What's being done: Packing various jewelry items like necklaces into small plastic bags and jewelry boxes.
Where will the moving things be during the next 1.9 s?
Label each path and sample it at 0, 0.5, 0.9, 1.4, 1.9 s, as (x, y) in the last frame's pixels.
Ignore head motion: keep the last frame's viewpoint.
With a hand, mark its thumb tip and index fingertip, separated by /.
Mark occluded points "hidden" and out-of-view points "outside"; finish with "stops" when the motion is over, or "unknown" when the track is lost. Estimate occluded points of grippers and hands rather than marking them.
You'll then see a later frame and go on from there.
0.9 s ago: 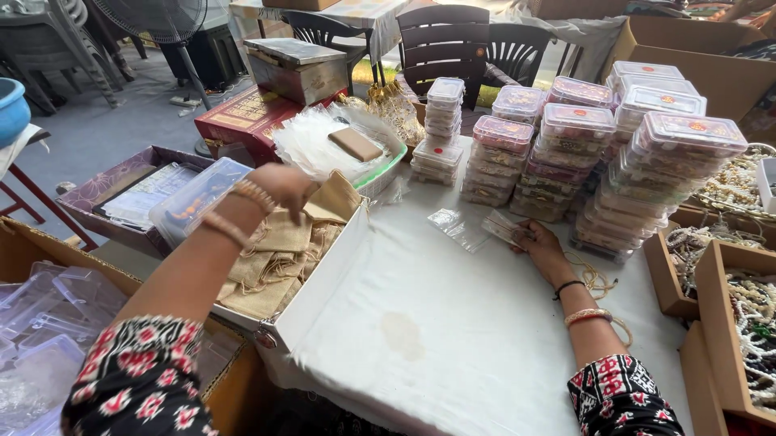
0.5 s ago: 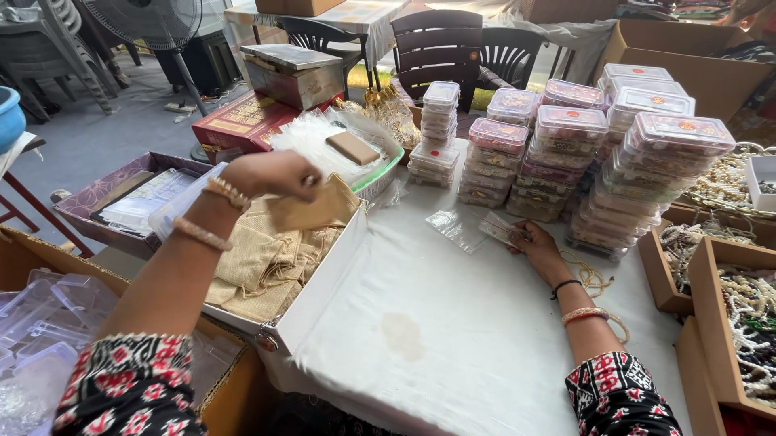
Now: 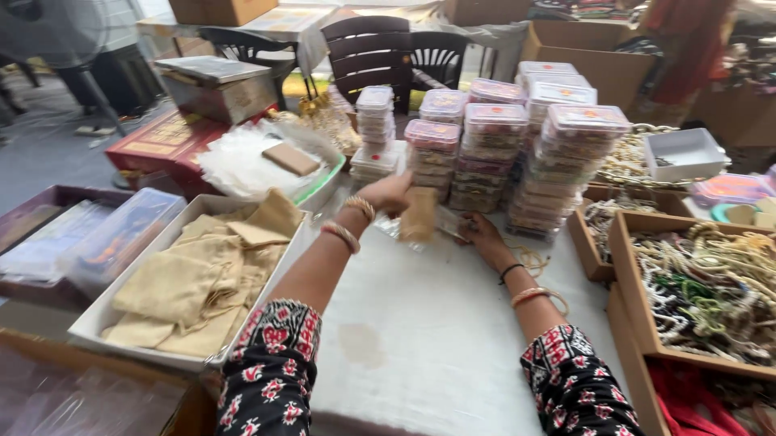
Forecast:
small beige burlap pouch: (418, 216) (409, 238) (411, 233) (415, 232) (430, 232)
left hand: (404, 204)/(410, 189) (403, 241)/(405, 234) (407, 236)/(406, 235) (421, 216)/(416, 219) (434, 218)/(429, 217)
right hand: (460, 228)/(460, 216) (460, 227)/(460, 218) (465, 220)/(466, 210) (447, 228)/(445, 223) (445, 222)/(450, 215)

